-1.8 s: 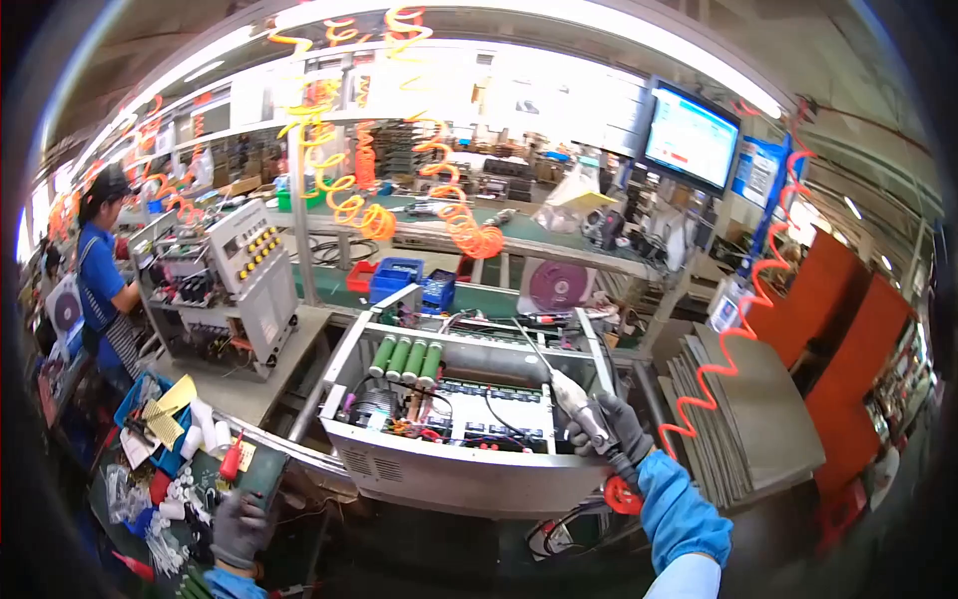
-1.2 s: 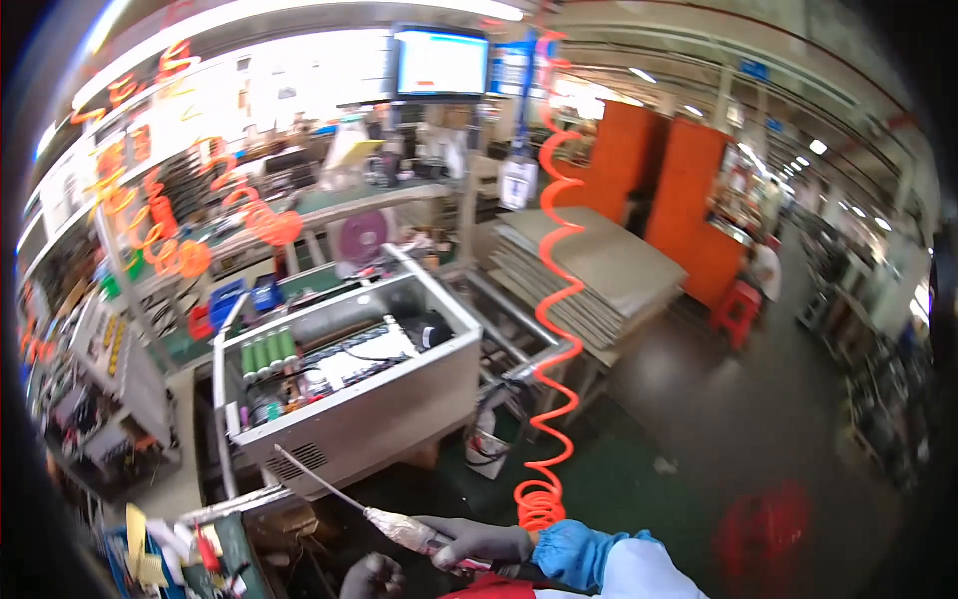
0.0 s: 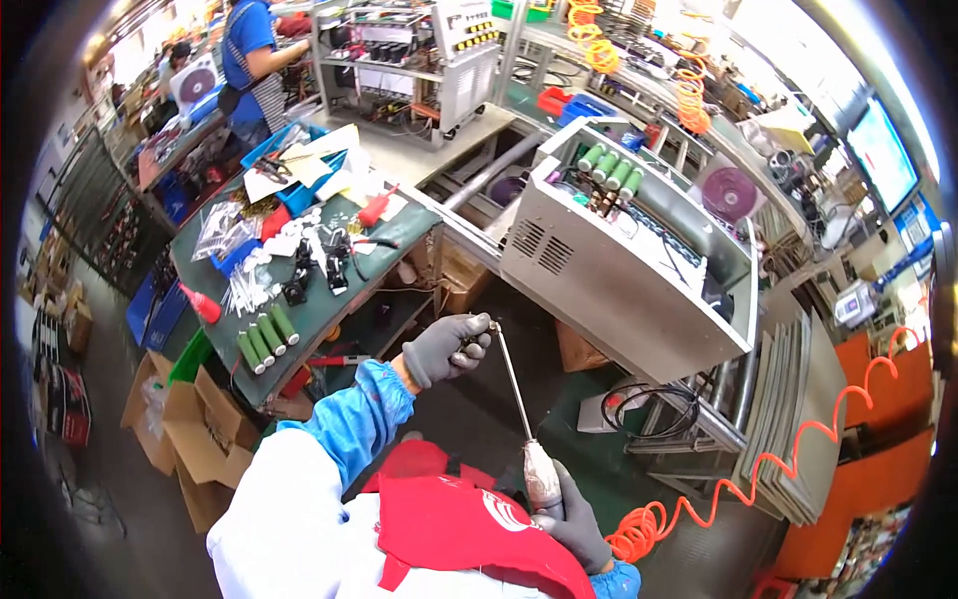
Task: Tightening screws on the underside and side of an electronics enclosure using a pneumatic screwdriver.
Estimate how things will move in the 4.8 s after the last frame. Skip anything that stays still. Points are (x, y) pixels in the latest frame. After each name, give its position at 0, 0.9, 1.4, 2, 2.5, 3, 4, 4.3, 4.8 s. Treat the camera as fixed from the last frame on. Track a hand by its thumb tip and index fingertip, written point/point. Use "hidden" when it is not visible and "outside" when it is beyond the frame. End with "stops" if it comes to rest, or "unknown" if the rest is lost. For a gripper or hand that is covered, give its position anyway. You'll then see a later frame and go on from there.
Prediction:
pneumatic screwdriver: (543, 487) (522, 473) (486, 452) (478, 438) (480, 438) (503, 463) (626, 503) (662, 480) (675, 472)
long screwdriver bit: (512, 382) (467, 377) (426, 362) (422, 353) (441, 347) (482, 368) (673, 408) (712, 393) (717, 391)
swivel caster wheel: (337, 276) (337, 276) (337, 276) (337, 276) (343, 272) (374, 287) (678, 365) (719, 352) (715, 350)
left hand: (483, 314)/(489, 328) (437, 321)/(444, 328) (404, 317)/(410, 325) (400, 310)/(407, 316) (330, 279)/(338, 288) (365, 271)/(375, 289) (672, 382)/(670, 376) (714, 367)/(710, 362) (715, 359)/(705, 358)
right hand: (532, 520)/(554, 463) (532, 496)/(517, 452) (487, 471)/(481, 433) (500, 456)/(471, 431) (480, 459)/(481, 427) (502, 484)/(503, 447) (623, 513)/(635, 478) (662, 485)/(673, 456) (679, 475)/(683, 451)

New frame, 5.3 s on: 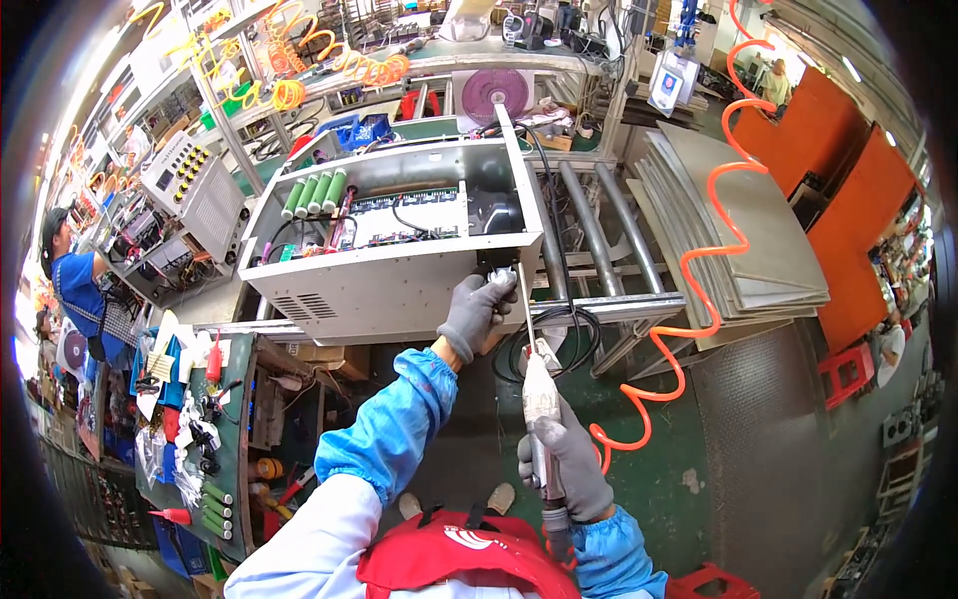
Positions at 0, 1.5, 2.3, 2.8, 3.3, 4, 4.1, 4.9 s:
pneumatic screwdriver: (543, 424) (533, 508) (542, 509) (552, 498) (570, 496) (579, 489) (577, 485) (523, 433)
long screwdriver bit: (527, 308) (473, 406) (476, 411) (500, 404) (517, 396) (521, 386) (521, 382) (495, 318)
left hand: (510, 276)/(505, 283) (425, 331)/(438, 339) (445, 330)/(439, 347) (479, 346)/(475, 366) (471, 332)/(477, 333) (479, 322)/(489, 327) (482, 318)/(492, 324) (495, 279)/(501, 279)
right hand: (542, 424)/(536, 394) (526, 536)/(530, 480) (534, 535)/(540, 476) (559, 513)/(538, 477) (570, 524)/(559, 474) (608, 501)/(563, 478) (605, 500)/(565, 474) (517, 452)/(518, 408)

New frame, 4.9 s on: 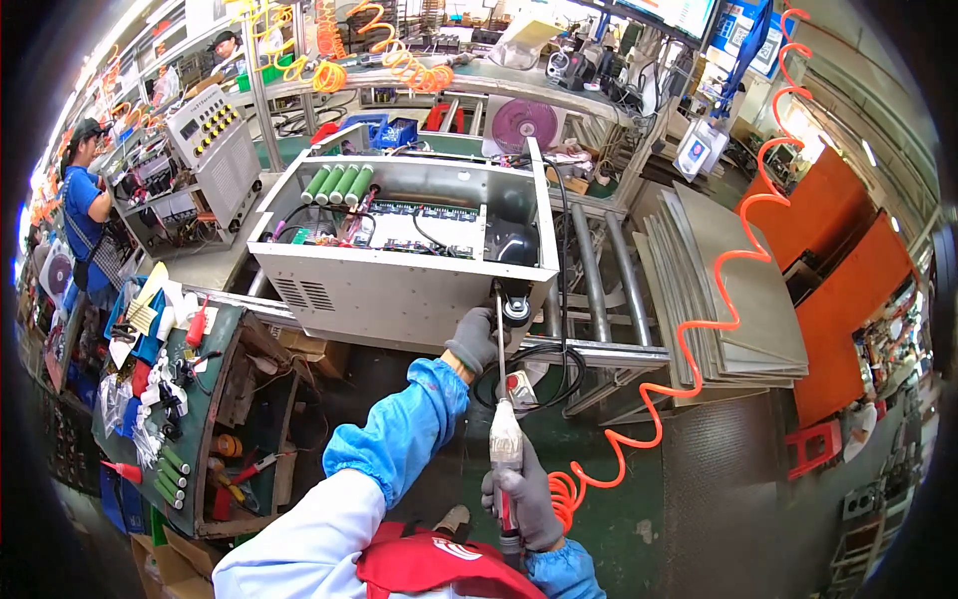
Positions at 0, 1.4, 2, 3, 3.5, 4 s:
pneumatic screwdriver: (507, 458) (498, 461) (508, 529) (529, 532) (533, 473) (529, 456)
long screwdriver bit: (500, 344) (496, 345) (470, 430) (479, 426) (535, 365) (530, 355)
left hand: (499, 307)/(505, 307) (471, 334)/(479, 331) (433, 351)/(443, 355) (444, 357)/(460, 357) (522, 406)/(528, 434) (523, 415)/(526, 430)
right hand: (502, 475)/(505, 434) (476, 480)/(497, 439) (496, 558)/(509, 508) (559, 536)/(513, 531) (525, 482)/(533, 442) (521, 460)/(524, 431)

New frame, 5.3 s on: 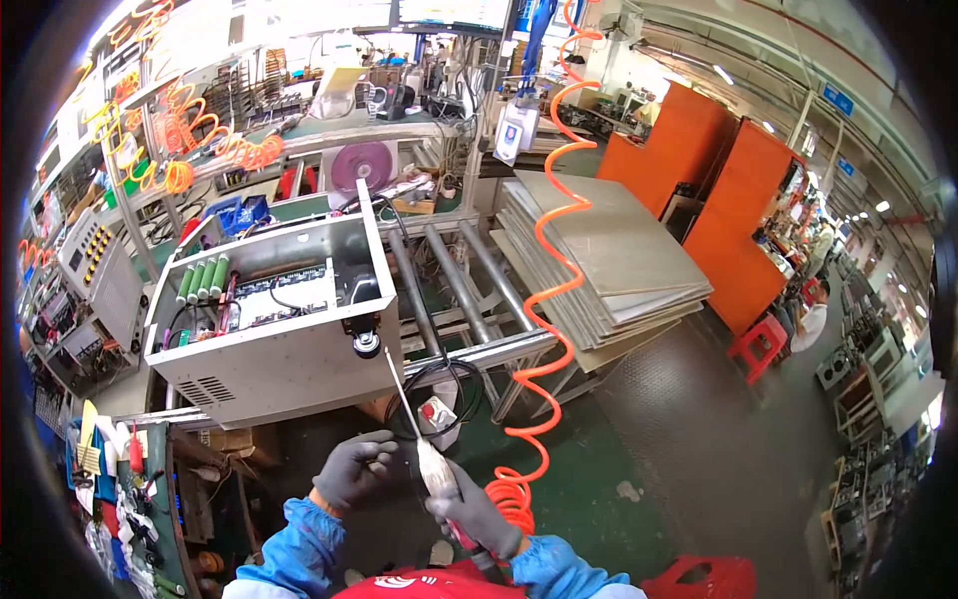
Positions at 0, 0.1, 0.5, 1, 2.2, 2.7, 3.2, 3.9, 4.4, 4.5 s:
pneumatic screwdriver: (445, 491) (455, 509) (451, 540) (450, 539) (405, 475) (398, 471) (399, 471) (406, 473) (410, 526) (410, 528)
long screwdriver bit: (403, 392) (405, 419) (384, 467) (385, 467) (372, 390) (368, 385) (369, 386) (366, 382) (339, 432) (340, 436)
left hand: (380, 446)/(391, 437) (360, 433)/(372, 431) (339, 411)/(353, 424) (336, 405)/(350, 417) (403, 451)/(410, 466) (398, 452)/(412, 466) (398, 450)/(412, 467) (404, 442)/(414, 459) (325, 421)/(346, 425) (324, 431)/(343, 432)
right hand: (431, 501)/(435, 468) (442, 527)/(445, 484) (448, 565)/(448, 516) (444, 567)/(450, 513) (395, 484)/(398, 453) (388, 481)/(392, 459) (389, 483)/(393, 459) (400, 470)/(392, 460) (406, 556)/(408, 493) (406, 555)/(405, 503)

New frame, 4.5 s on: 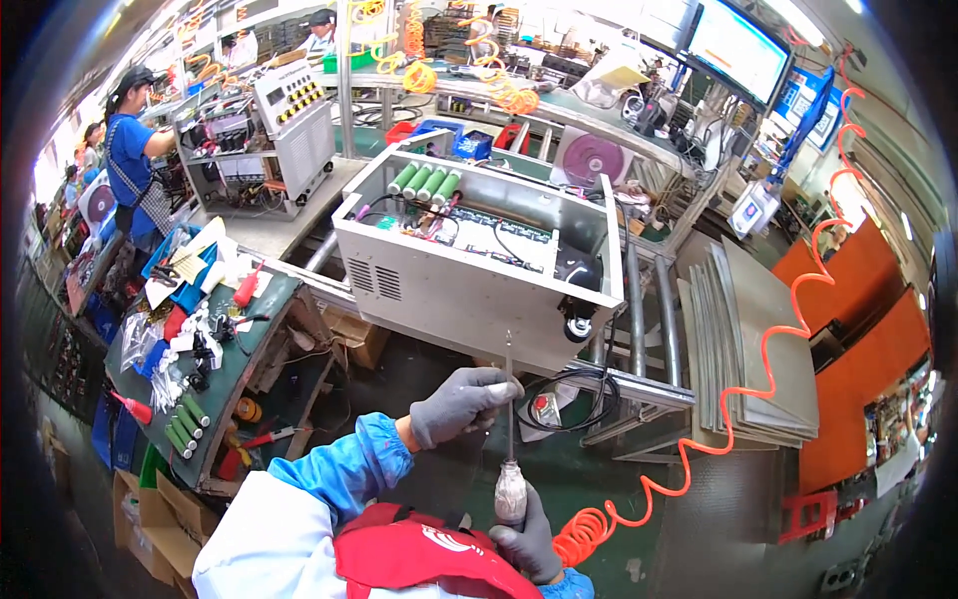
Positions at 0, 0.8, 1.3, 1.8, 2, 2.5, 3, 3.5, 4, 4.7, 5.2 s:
pneumatic screwdriver: (510, 502) (507, 501) (519, 505) (504, 494) (497, 500) (462, 509) (383, 474) (390, 404) (436, 267) (416, 278) (402, 285)
long screwdriver bit: (510, 395) (499, 408) (502, 396) (491, 377) (476, 375) (399, 350) (335, 329) (332, 276) (332, 244) hidden hidden
left hand: (510, 386)/(520, 394) (494, 414)/(510, 419) (501, 385)/(515, 396) (488, 368)/(499, 381) (468, 356)/(478, 369) (385, 324)/(394, 333) (322, 303)/(325, 309) (302, 308)/(304, 317) (336, 258)/(333, 268) (385, 210)/(387, 216) (336, 290)/(340, 302)
right hand: (494, 524)/(517, 478) (499, 489)/(498, 478) (527, 467)/(490, 460) (503, 449)/(482, 454) (493, 456)/(475, 461) (451, 469)/(435, 472) (376, 436)/(366, 441) (399, 352)/(389, 360) (454, 226)/(447, 242) (447, 219)/(447, 241) (403, 248)/(403, 262)

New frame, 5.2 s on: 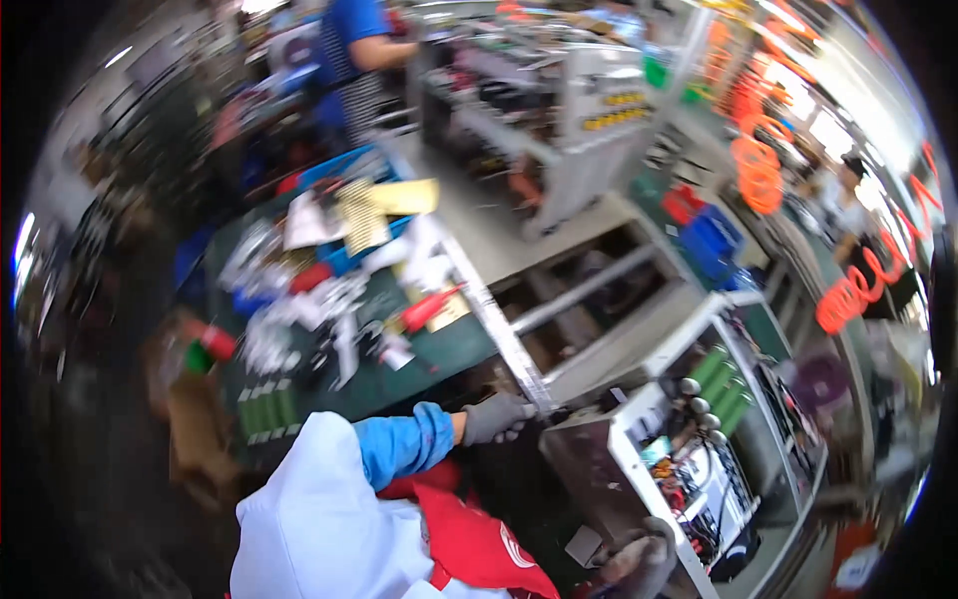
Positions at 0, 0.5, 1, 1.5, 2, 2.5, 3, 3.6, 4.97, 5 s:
pneumatic screwdriver: (621, 566) (496, 547) (455, 509) (449, 482) (433, 457) (421, 440) (423, 434) (407, 407) (416, 416) (415, 416)
left hand: (535, 410)/(530, 423) (336, 347)/(338, 348) (340, 308)/(340, 296) (323, 271)/(328, 272) (337, 254)/(346, 255) (347, 227)/(356, 226) (353, 241)/(366, 237) (349, 261)/(353, 265) (374, 252)/(375, 257) (373, 251)/(374, 257)
right hand: (655, 534)/(640, 520) (506, 513)/(495, 510) (465, 473)/(456, 476) (459, 445)/(449, 456) (442, 423)/(434, 429) (432, 405)/(424, 416) (432, 400)/(426, 413) (416, 377)/(409, 394) (427, 388)/(418, 397) (428, 388)/(419, 397)

